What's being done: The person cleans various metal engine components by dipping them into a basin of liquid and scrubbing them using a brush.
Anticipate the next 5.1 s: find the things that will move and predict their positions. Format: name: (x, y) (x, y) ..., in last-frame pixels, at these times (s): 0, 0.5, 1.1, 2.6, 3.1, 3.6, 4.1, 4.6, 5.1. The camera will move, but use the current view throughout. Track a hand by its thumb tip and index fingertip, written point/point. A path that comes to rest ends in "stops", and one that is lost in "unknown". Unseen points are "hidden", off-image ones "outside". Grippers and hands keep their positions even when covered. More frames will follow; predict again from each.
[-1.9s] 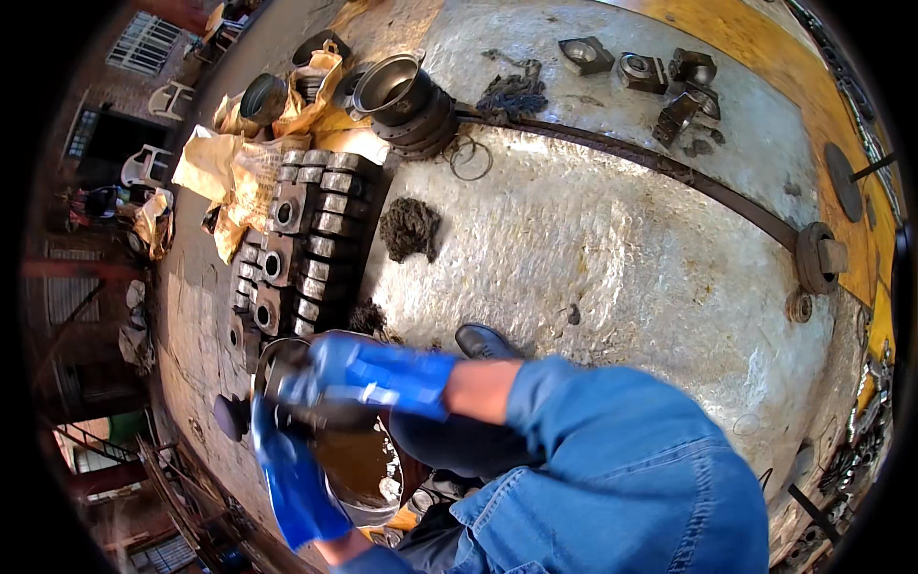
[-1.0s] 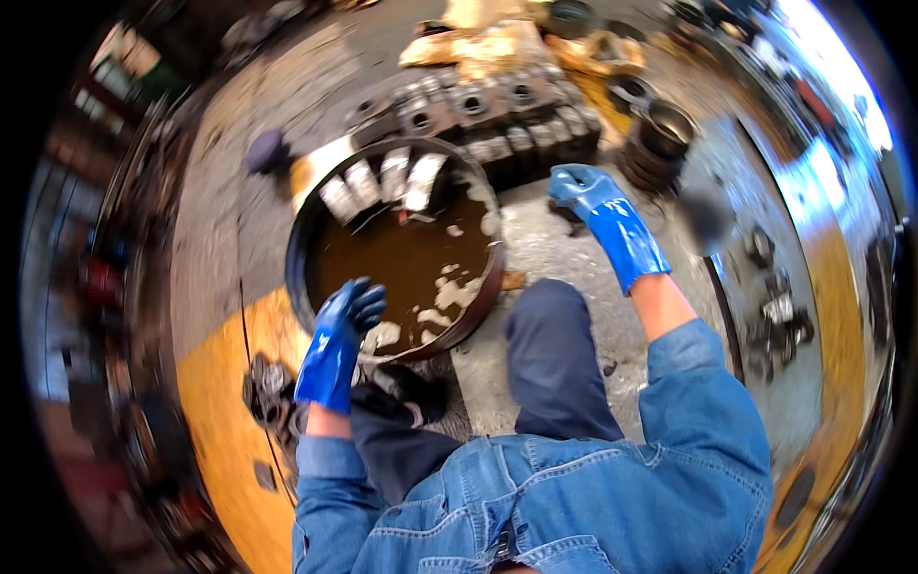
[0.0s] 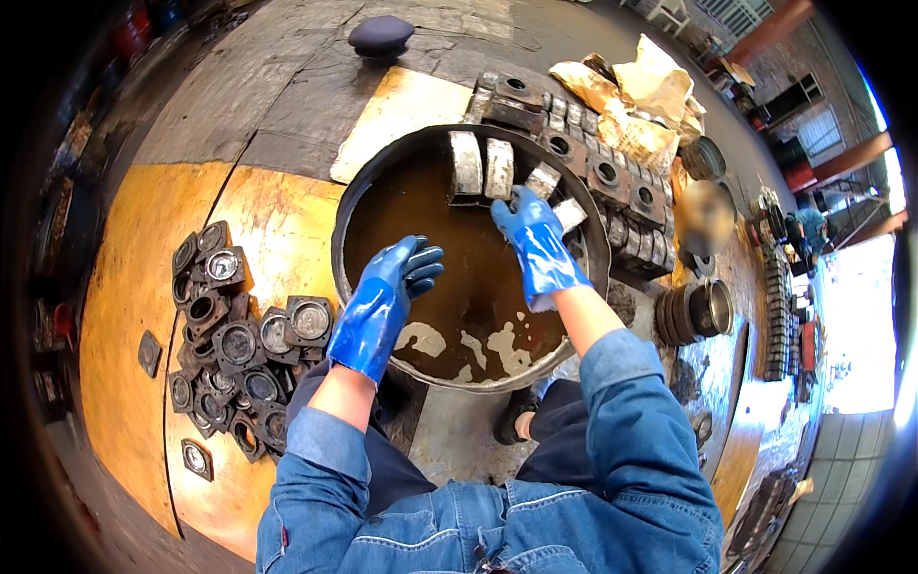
square metal bearing housing with round bore: (465, 165) (457, 146) (409, 193) (466, 321) (476, 308) (483, 302) (464, 296) (441, 277) (437, 278)
thin metal scraping tool: hidden hidden hidden hidden (536, 335) (479, 305) (483, 317) (468, 304) (457, 310)
left hand: (402, 238)/(417, 243) (385, 240)/(401, 239) (349, 225)/(368, 220) (459, 274)/(476, 283) (493, 292)/(498, 313) (471, 275)/(481, 287) (449, 327)/(426, 271) (421, 302)/(399, 272) (419, 305)/(394, 279)
right hand: (491, 203)/(513, 191) (454, 174)/(480, 143) (431, 201)/(428, 184) (573, 320)/(575, 318) (573, 327)/(567, 317) (505, 332)/(505, 303) (509, 338)/(506, 330) (492, 328)/(487, 326) (477, 343)/(474, 338)

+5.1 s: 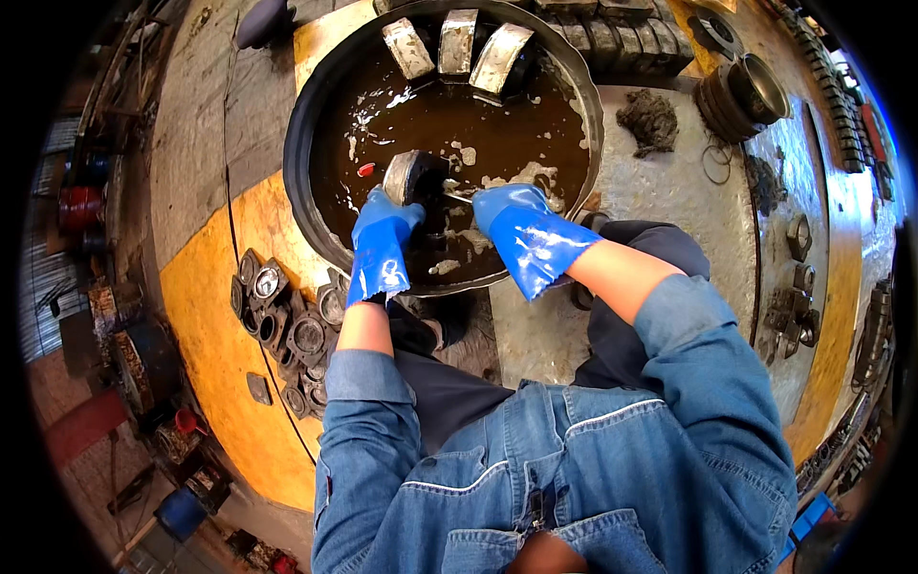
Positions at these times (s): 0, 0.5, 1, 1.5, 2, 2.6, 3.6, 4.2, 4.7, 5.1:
square metal bearing housing with round bore: (413, 179) (413, 178) (411, 177) (412, 183) (410, 184) (409, 185) (452, 176) (435, 224) (435, 224) (450, 177)
red-handled brush: (366, 169) (366, 169) (366, 169) (366, 169) (366, 169) (366, 169) (366, 169) (366, 169) (328, 173) (461, 192)
thin metal scraping tool: (460, 197) (468, 197) (467, 196) (457, 195) (461, 215) (460, 214) (559, 208) hidden hidden hidden
left hand: (416, 213)/(387, 200) (413, 208)/(385, 196) (417, 198)/(386, 191) (400, 177)/(396, 190) (400, 177)/(395, 187) (398, 178)/(394, 187) (486, 194)/(430, 173) (308, 201)/(312, 191) (398, 170)/(382, 161) (482, 211)/(419, 179)
right hand: (497, 220)/(495, 215) (497, 220)/(495, 215) (497, 214)/(497, 209) (500, 221)/(498, 215) (505, 233)/(503, 227) (505, 234)/(504, 229) (571, 229)/(571, 226) (405, 191)/(390, 172) (391, 131)/(410, 125) (491, 132)/(491, 122)

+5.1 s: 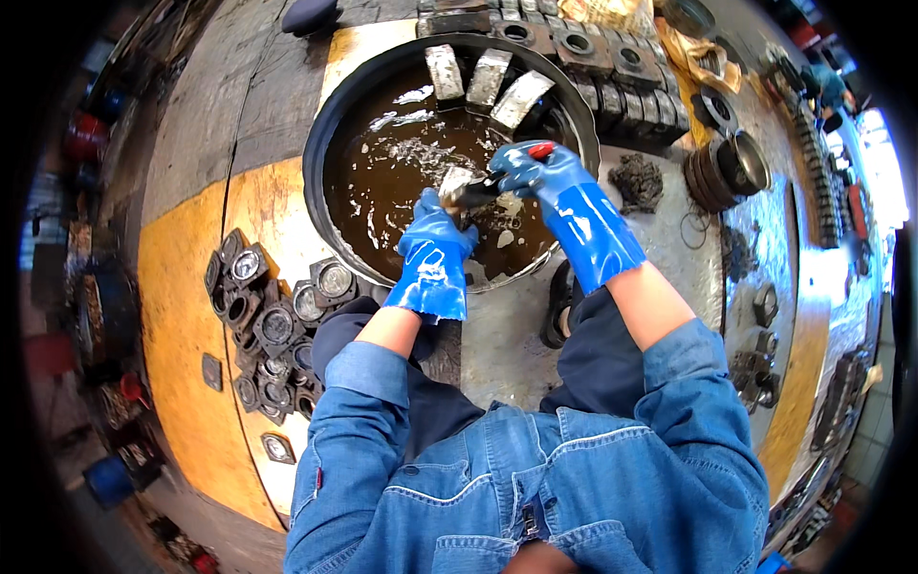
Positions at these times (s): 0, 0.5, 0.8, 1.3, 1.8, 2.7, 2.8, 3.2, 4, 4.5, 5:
square metal bearing housing with round bore: (459, 191) (443, 191) (430, 188) (425, 185) (423, 186) (419, 198) (420, 197) (418, 194) (423, 199) (426, 203) (418, 205)
red-handled brush: (495, 178) (510, 153) (524, 161) (476, 174) (469, 177) (442, 231) (442, 240) (508, 191) (443, 243) (481, 169) (482, 214)
left hand: (476, 232)/(424, 192) (451, 233)/(413, 206) (428, 226)/(405, 211) (418, 215)/(402, 207) (420, 209)/(403, 206) (381, 183)/(386, 213) (379, 183)/(384, 212) (382, 183)/(389, 203) (387, 184)/(393, 200) (392, 185)/(396, 200) (381, 183)/(388, 203)
right hand: (503, 159)/(504, 151) (512, 131)/(501, 137) (495, 162)/(499, 176) (467, 161)/(465, 165) (473, 162)/(471, 175) (443, 224)/(431, 228) (438, 240)/(432, 245) (488, 192)/(491, 211) (445, 234)/(442, 252) (472, 166)/(470, 180) (472, 209)/(463, 222)

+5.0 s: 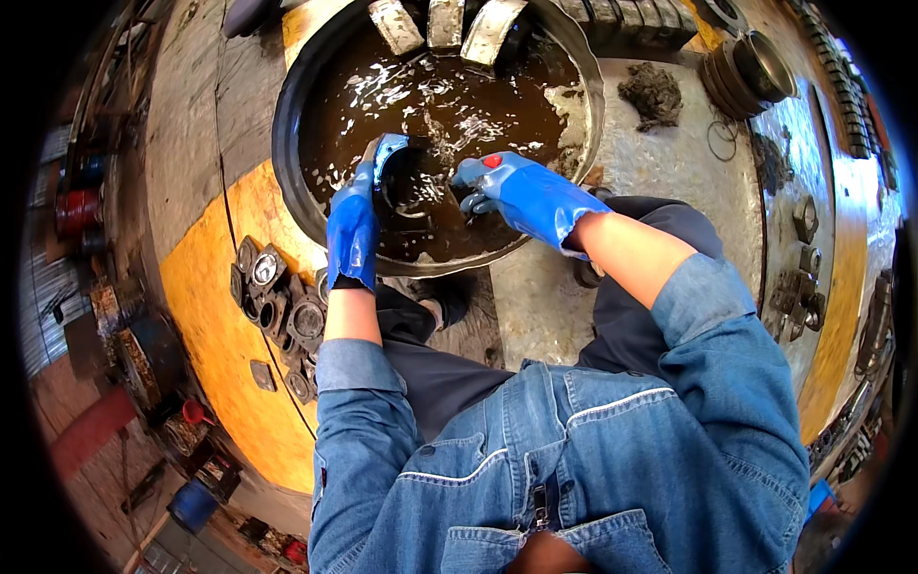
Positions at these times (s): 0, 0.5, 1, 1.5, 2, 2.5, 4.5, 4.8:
square metal bearing housing with round bore: (403, 177) (383, 182) (374, 189) (385, 174) (384, 170) (387, 184) (391, 181) (384, 188)
red-handled brush: (473, 174) (405, 169) (393, 174) (387, 185) (388, 205) (411, 168) stops
left hand: (362, 161)/(378, 177) (366, 189)/(364, 171) (355, 195)/(355, 170) (356, 168)/(377, 167) (357, 166)/(379, 166) (352, 168)/(375, 167) (356, 169)/(379, 171) (351, 175)/(375, 172)
right hand: (463, 169)/(459, 181) (415, 172)/(430, 162) (418, 166)/(423, 162) (417, 216)/(425, 208) (409, 207)/(408, 201) (423, 165)/(416, 164) (413, 179)/(425, 156) (403, 193)/(408, 169)

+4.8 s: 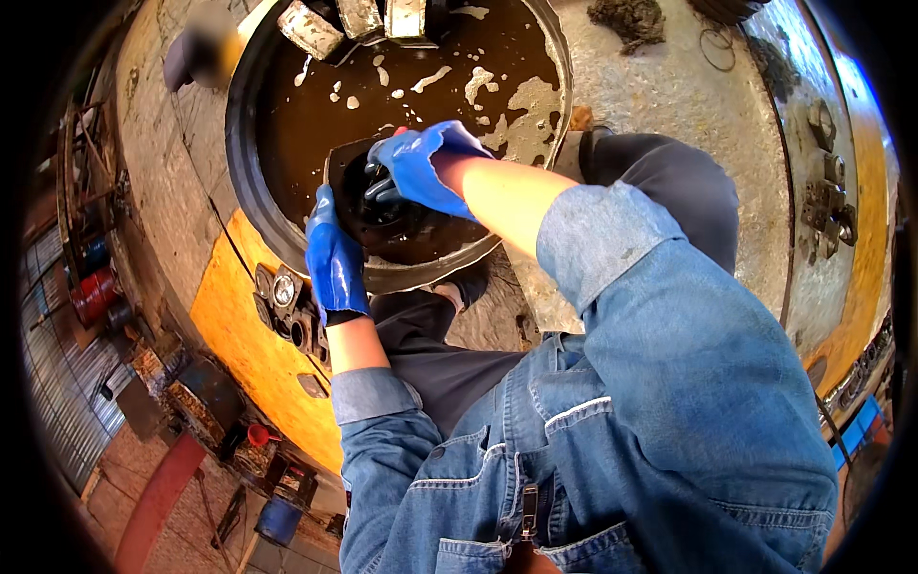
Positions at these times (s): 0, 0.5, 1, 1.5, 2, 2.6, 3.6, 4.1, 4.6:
square metal bearing housing with round bore: (361, 189) (357, 179) (361, 177) (362, 179) (365, 185) (360, 174) (378, 153) (365, 183) (360, 169)
red-handled brush: (384, 155) (400, 215) (398, 180) (397, 147) (400, 149) (438, 213) (428, 120) (371, 139) (438, 211)
left hand: (322, 188)/(349, 175) (325, 177)/(352, 165) (327, 176)/(353, 167) (325, 180)/(350, 168) (323, 181)/(349, 171) (327, 177)/(351, 164) (340, 151)/(363, 149) (329, 177)/(350, 167) (333, 178)/(354, 170)
right hand: (382, 190)/(382, 161) (406, 202)/(400, 192) (393, 200)/(394, 190) (385, 186)/(385, 160) (381, 173)/(383, 156) (422, 200)/(421, 192) (403, 123)/(401, 117) (367, 177)/(370, 178) (400, 210)/(399, 199)

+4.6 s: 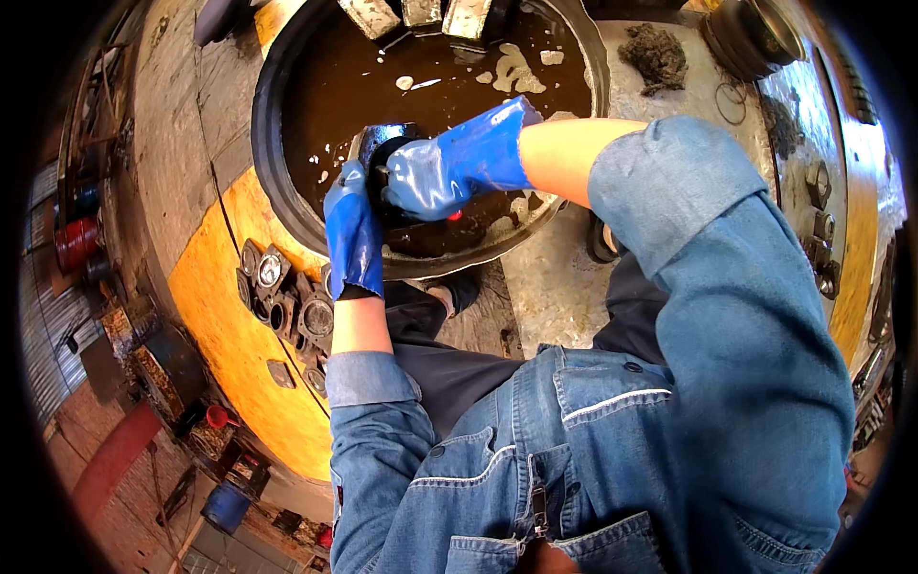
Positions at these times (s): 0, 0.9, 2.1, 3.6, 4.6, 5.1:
square metal bearing housing with round bore: (380, 161) (388, 164) (383, 157) (384, 158) (394, 148) (405, 135)
red-handled brush: (450, 214) (429, 140) (387, 195) (413, 160) (450, 132) (458, 166)
left hand: (353, 164)/(373, 161) (351, 159)/(374, 159) (355, 167)/(373, 172) (362, 157)/(381, 157) (394, 143)/(399, 148) (409, 133)/(399, 139)
right hand: (415, 206)/(414, 196) (403, 140)/(399, 133) (397, 192)/(396, 190) (418, 130)/(414, 142) (445, 165)/(460, 155) (473, 167)/(455, 155)

